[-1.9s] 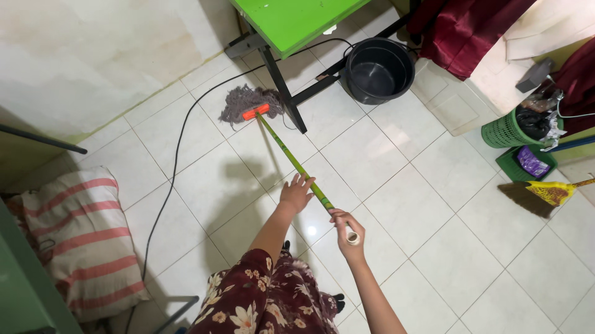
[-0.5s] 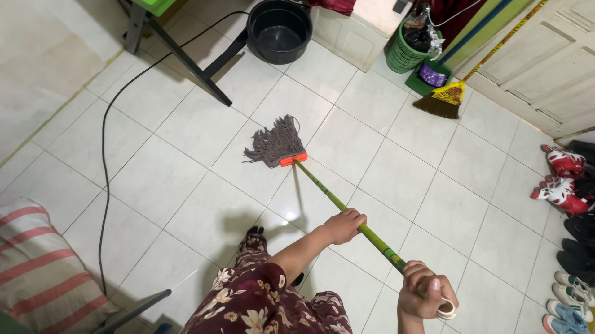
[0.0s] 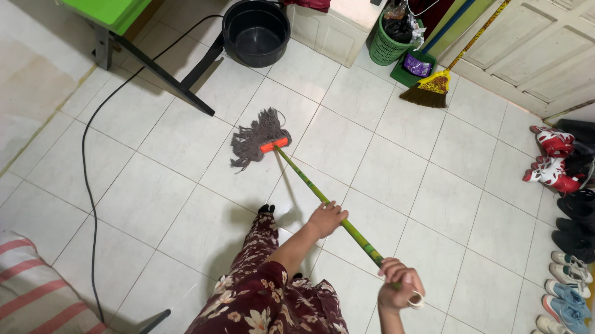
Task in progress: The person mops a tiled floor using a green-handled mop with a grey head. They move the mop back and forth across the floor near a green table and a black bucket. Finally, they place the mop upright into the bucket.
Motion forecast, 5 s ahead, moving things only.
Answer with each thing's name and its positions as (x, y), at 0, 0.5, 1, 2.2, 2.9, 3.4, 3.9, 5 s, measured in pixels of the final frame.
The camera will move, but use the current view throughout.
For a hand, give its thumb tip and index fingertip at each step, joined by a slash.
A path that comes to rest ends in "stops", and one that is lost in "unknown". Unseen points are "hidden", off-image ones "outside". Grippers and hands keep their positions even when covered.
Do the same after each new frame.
green-handled mop with grey head: (307, 181) (270, 112) (261, 99) (324, 183) (242, 199) (239, 185) (270, 126) (240, 111)
left hand: (340, 224)/(343, 216) (300, 151)/(302, 143) (288, 143)/(289, 130) (326, 201)/(332, 178) (212, 256)/(210, 265) (192, 246)/(191, 248) (229, 168)/(228, 172) (158, 126)/(168, 146)
right hand: (407, 274)/(395, 281) (339, 158)/(330, 170) (309, 147)/(306, 155) (355, 211)/(365, 215) (247, 216)/(238, 208) (241, 201)/(236, 195) (267, 148)/(261, 142) (236, 140)/(232, 133)

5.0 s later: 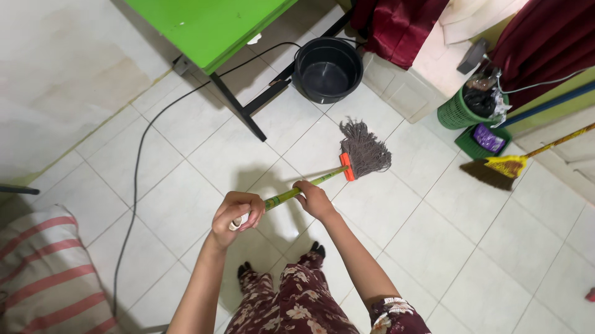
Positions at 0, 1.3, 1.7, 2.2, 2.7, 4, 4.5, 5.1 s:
green-handled mop with grey head: (314, 182) (342, 201) (405, 185) (407, 187) (336, 214) (377, 238) (447, 219) (395, 238)
left hand: (244, 207)/(246, 223) (255, 213)/(259, 216) (354, 206)/(354, 208) (353, 215)/(355, 221) (252, 237)/(261, 249) (299, 276)/(301, 274) (408, 271)/(410, 273) (332, 289)/(340, 303)
right hand: (297, 196)/(295, 188) (314, 207)/(316, 205) (379, 201)/(377, 195) (380, 204)/(378, 197) (308, 222)/(310, 215) (345, 241)/(346, 237) (416, 235)/(414, 227) (366, 245)/(364, 238)

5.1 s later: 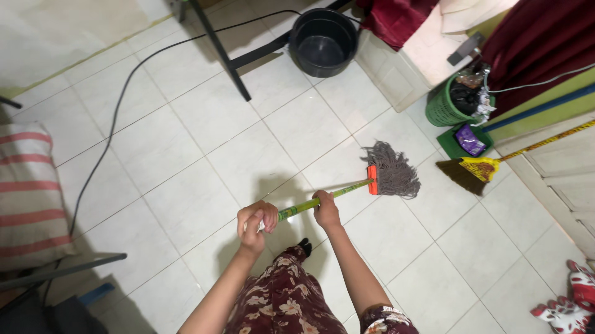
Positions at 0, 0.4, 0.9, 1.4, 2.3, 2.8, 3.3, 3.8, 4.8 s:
green-handled mop with grey head: (338, 192) (258, 210) (162, 248) (237, 221) (346, 165) (291, 197) (192, 260) (230, 262) (405, 218)
left hand: (260, 211)/(265, 225) (143, 269)/(162, 280) outside (100, 301)/(115, 301) (309, 218)/(309, 223) (225, 250)/(234, 257) (48, 325)/(72, 331) (63, 328)/(71, 330) (361, 271)/(362, 268)
right hand: (316, 204)/(316, 198) (249, 221)/(246, 211) (162, 254)/(163, 248) (225, 234)/(225, 227) (334, 188)/(333, 172) (280, 212)/(277, 197) (183, 260)/(185, 250) (203, 264)/(208, 256) (374, 231)/(376, 219)

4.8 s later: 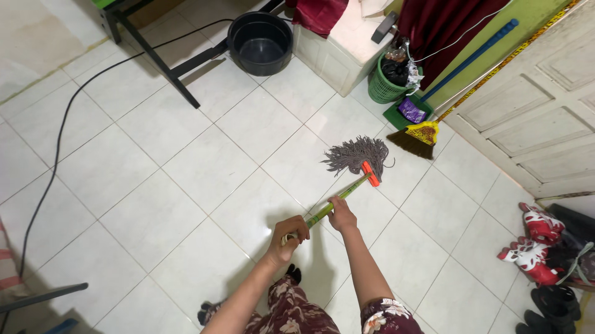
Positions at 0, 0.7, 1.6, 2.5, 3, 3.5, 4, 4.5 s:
green-handled mop with grey head: (346, 193) (312, 231) (293, 298) (421, 239) (404, 251) (334, 291) (391, 277) (455, 238)
left hand: (295, 243)/(298, 241) (243, 261)/(253, 272) outside (401, 309)/(398, 306) (365, 300)/(364, 305) (308, 325)/outside (420, 323)/(405, 321) (496, 260)/(481, 263)
right hand: (329, 213)/(329, 202) (290, 238)/(293, 228) (261, 286)/(268, 288) (392, 252)/(393, 238) (371, 257)/(371, 246) (321, 276)/(322, 270) (370, 263)/(371, 255) (427, 234)/(428, 228)

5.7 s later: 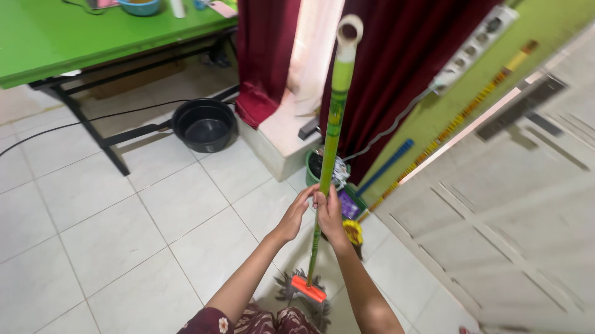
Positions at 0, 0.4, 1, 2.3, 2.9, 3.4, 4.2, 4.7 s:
green-handled mop with grey head: (325, 184) (263, 135) (184, 28) (174, 3) (182, 57) (187, 56) (172, 47) (166, 35)
left hand: (308, 202)/(315, 186) (267, 165)/(268, 154) (196, 42)/(193, 29) (179, 27)/(173, 15) (181, 67)/(180, 66) (182, 61)/(177, 51) (177, 39)/(164, 35) (169, 36)/(148, 36)
right hand: (319, 192)/(315, 190) (265, 92)/(260, 90) outside (175, 6)/outside (183, 65)/(180, 59) (187, 65)/(189, 56) (181, 63)/(182, 51) (176, 53)/(179, 31)

